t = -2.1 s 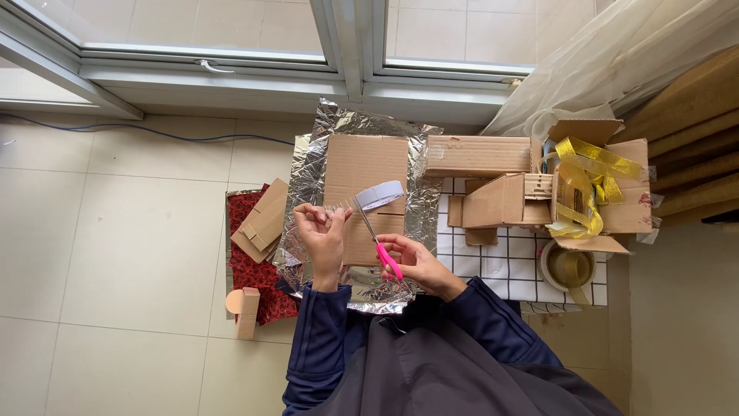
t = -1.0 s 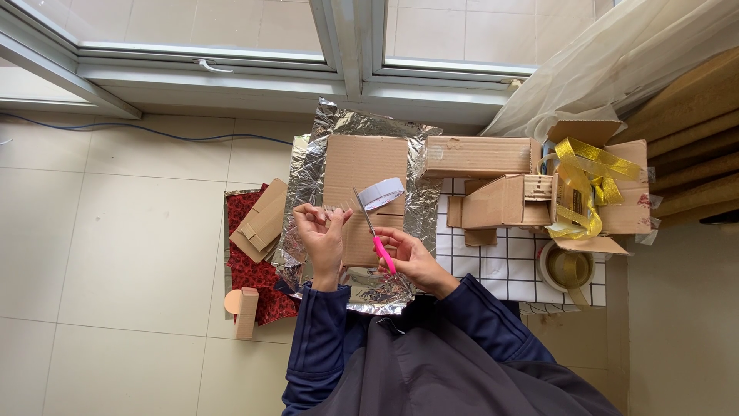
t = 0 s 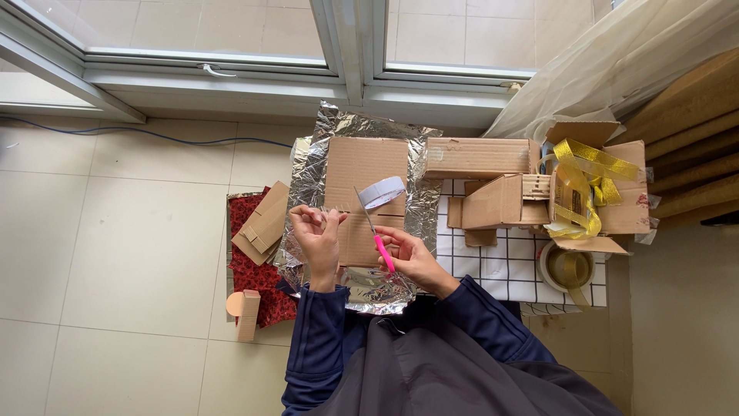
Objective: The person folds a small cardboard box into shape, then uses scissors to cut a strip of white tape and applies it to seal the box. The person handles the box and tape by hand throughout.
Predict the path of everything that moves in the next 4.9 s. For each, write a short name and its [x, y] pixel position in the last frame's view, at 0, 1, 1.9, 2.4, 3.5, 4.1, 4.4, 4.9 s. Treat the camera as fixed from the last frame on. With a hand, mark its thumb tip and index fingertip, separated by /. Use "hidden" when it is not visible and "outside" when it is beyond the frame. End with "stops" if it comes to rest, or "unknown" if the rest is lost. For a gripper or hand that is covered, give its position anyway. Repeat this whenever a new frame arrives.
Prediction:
pink-handled scissors: [378, 238] [377, 228] [373, 226] stops
white tape roll: [381, 193] [399, 173] stops
left hand: [335, 208]/[313, 211] [334, 209]/[312, 211] [346, 214]/[324, 214] [378, 230]/[351, 223] [524, 227]/[500, 192] [514, 217]/[492, 185] [512, 217]/[491, 184] [507, 217]/[486, 179]
right hand: [378, 260]/[374, 225] [381, 256]/[377, 222] [374, 233]/[371, 218] [398, 222]/[399, 223] [578, 212]/[600, 205] [533, 208]/[565, 192] [521, 205]/[554, 187] [522, 206]/[554, 191]

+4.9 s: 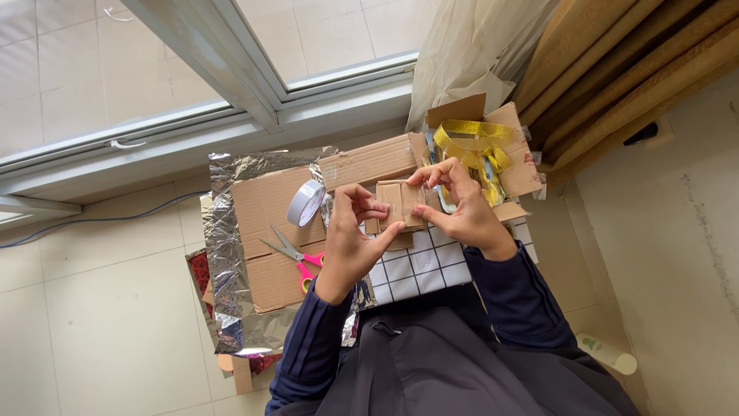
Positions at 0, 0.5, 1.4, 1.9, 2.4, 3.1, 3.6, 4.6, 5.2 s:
right hand: [410, 210]/[431, 188] [411, 209]/[433, 188] [410, 211]/[428, 190] [410, 211]/[425, 189] [411, 212]/[431, 186] [447, 193]/[445, 199] [443, 199]/[441, 195] [434, 194]/[439, 199] [430, 197]/[437, 201]

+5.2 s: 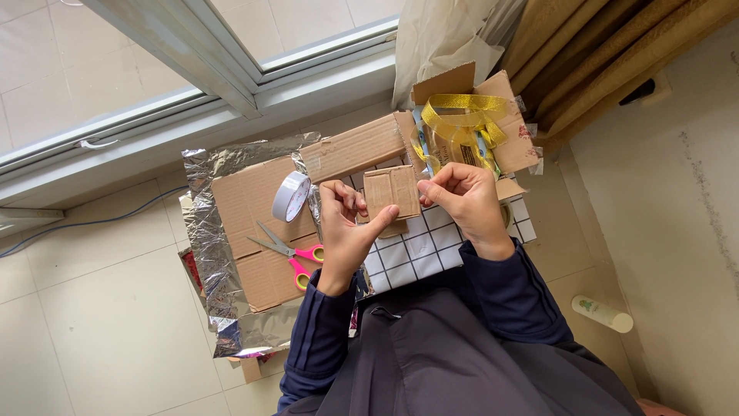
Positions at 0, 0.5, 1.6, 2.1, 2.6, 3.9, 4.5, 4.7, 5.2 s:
left hand: [397, 207]/[350, 196] [396, 207]/[349, 196] [397, 208]/[351, 197] [396, 206]/[352, 198] [395, 205]/[350, 194] [359, 188]/[360, 195] stops

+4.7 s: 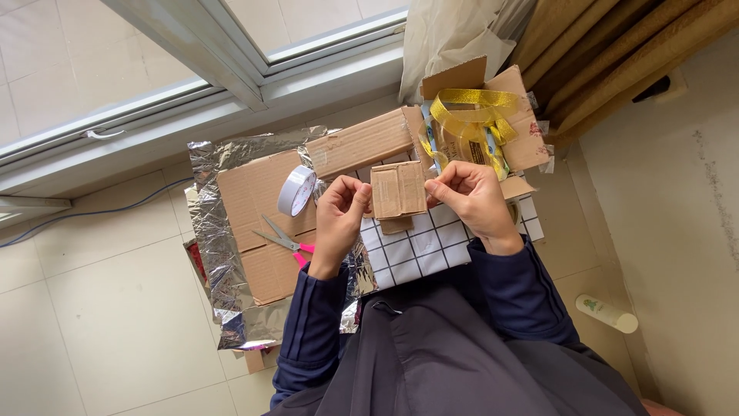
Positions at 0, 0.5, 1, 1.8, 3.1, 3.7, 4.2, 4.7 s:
left hand: [369, 185]/[368, 194] [367, 185]/[371, 194] [381, 185]/[372, 200] [399, 189]/[371, 195] [372, 187]/[372, 195] [365, 189]/[364, 191] [360, 190]/[359, 179] [336, 180]/[348, 163]
right hand: [425, 183]/[431, 190] [425, 184]/[431, 189] [422, 181]/[433, 191] [410, 189]/[431, 193] [427, 181]/[432, 189] [433, 182]/[431, 189] [441, 180]/[435, 185] [447, 169]/[428, 180]

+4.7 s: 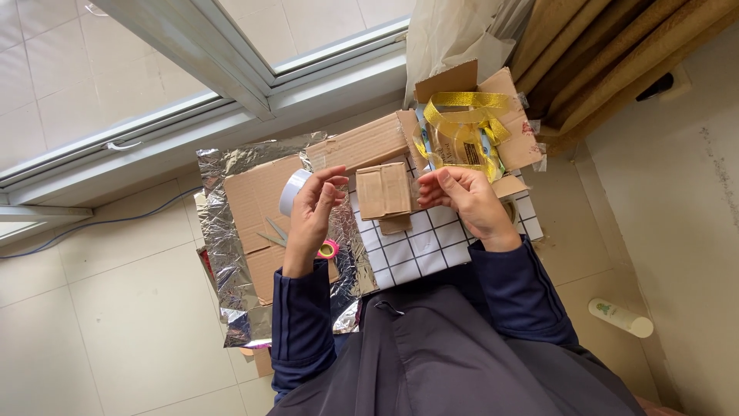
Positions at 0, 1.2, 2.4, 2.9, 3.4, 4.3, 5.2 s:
narrow cardboard box with open end flaps: [383, 192] [387, 194] [361, 226] [350, 231] [351, 230] [354, 229] [348, 239]
left hand: [331, 182]/[344, 166] [352, 190]/[354, 186] [360, 268]/[328, 229] [353, 273]/[312, 241] [356, 270]/[312, 241] [355, 274]/[312, 240] [344, 274]/[300, 230]
right hand: [439, 170]/[422, 181] [424, 181]/[419, 193] [357, 245]/[365, 253] [341, 257]/[345, 262] [338, 255]/[345, 261] [339, 244]/[336, 239] [321, 282]/[309, 247]

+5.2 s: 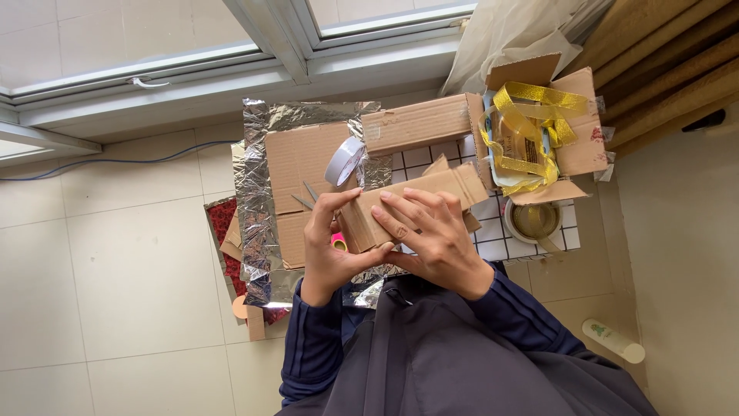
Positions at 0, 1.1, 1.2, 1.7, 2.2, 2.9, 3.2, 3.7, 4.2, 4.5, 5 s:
narrow cardboard box with open end flaps: [409, 208] [429, 245] [430, 245] [412, 213] [428, 208] [423, 192] [424, 191] [419, 190] [418, 190] [416, 189] [411, 187]
left hand: [394, 243]/[358, 191] [403, 255]/[405, 204] [404, 250]/[406, 200] [387, 216]/[363, 182] [381, 225]/[360, 194] [401, 236]/[372, 202] [402, 239]/[372, 207] [399, 239]/[371, 209] [400, 243]/[373, 209] [395, 239]/[369, 213] [387, 238]/[365, 212]
right hand: [372, 247]/[372, 208] [441, 248]/[429, 173] [446, 242]/[428, 177] [427, 214]/[433, 160] [394, 226]/[393, 182] [389, 229]/[389, 208] [388, 230]/[397, 222] [389, 227]/[394, 230] [387, 226]/[393, 231] [380, 226]/[387, 230] [377, 222]/[383, 226]

